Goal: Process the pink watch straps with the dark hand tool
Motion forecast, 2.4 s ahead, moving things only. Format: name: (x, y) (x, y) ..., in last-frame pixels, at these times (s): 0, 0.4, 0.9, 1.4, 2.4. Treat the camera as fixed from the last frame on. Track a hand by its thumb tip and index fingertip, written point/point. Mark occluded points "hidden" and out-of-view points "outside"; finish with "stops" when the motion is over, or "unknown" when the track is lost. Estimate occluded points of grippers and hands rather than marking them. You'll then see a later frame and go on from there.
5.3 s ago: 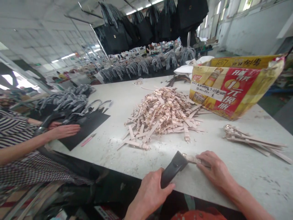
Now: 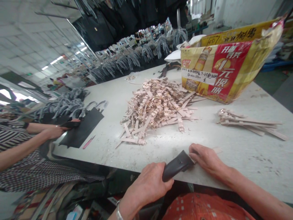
dark hand tool: (177, 166) (174, 167) (171, 162) (191, 164) (176, 158)
pink watch strap: (195, 161) (198, 159) (196, 159) (203, 156) (199, 158)
left hand: (170, 179)/(167, 177) (166, 181)/(162, 179) (168, 176)/(163, 174) (181, 176)/(178, 174) (172, 171)/(167, 170)
right hand: (191, 154)/(193, 158) (200, 157)/(197, 158) (199, 157)/(197, 160) (202, 153)/(194, 148) (203, 160)/(196, 156)

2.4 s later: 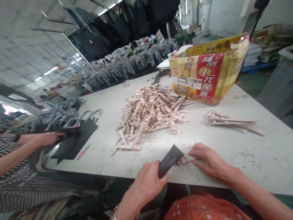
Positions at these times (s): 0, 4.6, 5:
dark hand tool: (170, 161) hidden (160, 168)
right hand: (195, 161)/(188, 158) (179, 154)/(173, 151) (184, 156)/(179, 155)

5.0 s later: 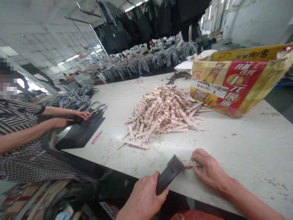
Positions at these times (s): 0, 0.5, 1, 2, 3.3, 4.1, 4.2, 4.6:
dark hand tool: (169, 174) (174, 168) (170, 167) (172, 170) (173, 174) (175, 171) (174, 171) (176, 170)
pink watch strap: (195, 164) (197, 164) (199, 164) (196, 171) (191, 172) stops
left hand: (164, 190)/(160, 185) (167, 181)/(163, 178) (166, 181)/(162, 180) (166, 185)/(162, 183) (165, 190)/(161, 185) (162, 181)/(161, 177) (161, 181)/(161, 177) (164, 180)/(162, 176)
right hand: (196, 167)/(191, 165) (199, 167)/(193, 167) (199, 166)/(197, 164) (195, 172)/(190, 172) (193, 166)/(194, 171) (191, 164)/(190, 166) stops

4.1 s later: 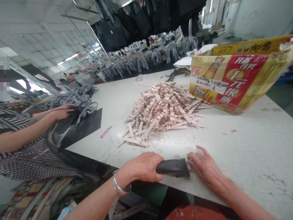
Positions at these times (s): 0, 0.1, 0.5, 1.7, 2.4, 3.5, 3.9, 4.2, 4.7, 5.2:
dark hand tool: (173, 167) (172, 168) (174, 166) (184, 172) (186, 168) (174, 161) (174, 159) (174, 160) (173, 161) (150, 159)
pink watch strap: (190, 167) (189, 166) (191, 167) (199, 166) (200, 161) (199, 168) (198, 167) (203, 169) (196, 165) (256, 137)
left hand: (160, 178)/(160, 174) (159, 178)/(159, 173) (162, 176)/(161, 172) (169, 185)/(172, 172) (174, 178)/(173, 170) (165, 173)/(162, 170) (166, 171)/(163, 168) (166, 173)/(163, 170) (166, 173)/(163, 170) (148, 172)/(147, 170)
right hand: (190, 161)/(189, 163) (190, 160)/(189, 163) (191, 160)/(189, 163) (199, 167)/(194, 167) (202, 166)/(195, 151) (204, 166)/(194, 156) (202, 168)/(195, 157) (203, 172)/(200, 167) (196, 166)/(194, 164) (240, 140)/(239, 132)

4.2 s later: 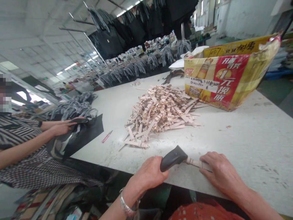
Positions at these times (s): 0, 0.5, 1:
dark hand tool: (173, 158) (173, 159) (151, 159)
pink watch strap: (201, 165) (195, 162) (249, 131)
left hand: (166, 171)/(163, 169) (166, 172)/(164, 169) (149, 171)/(148, 170)
right hand: (201, 168)/(199, 163) (195, 163)/(193, 161) (235, 135)/(234, 127)

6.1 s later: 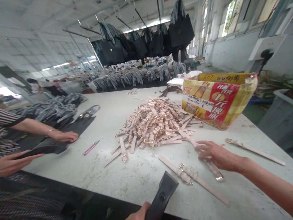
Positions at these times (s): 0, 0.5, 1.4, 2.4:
dark hand tool: hidden (172, 207) (166, 206) (185, 192)
pink watch strap: (209, 163) (218, 168) (198, 188) (204, 194)
right hand: (211, 159)/(199, 161) (216, 174)/(214, 169) (198, 191)/(193, 186) (204, 196)/(196, 174)

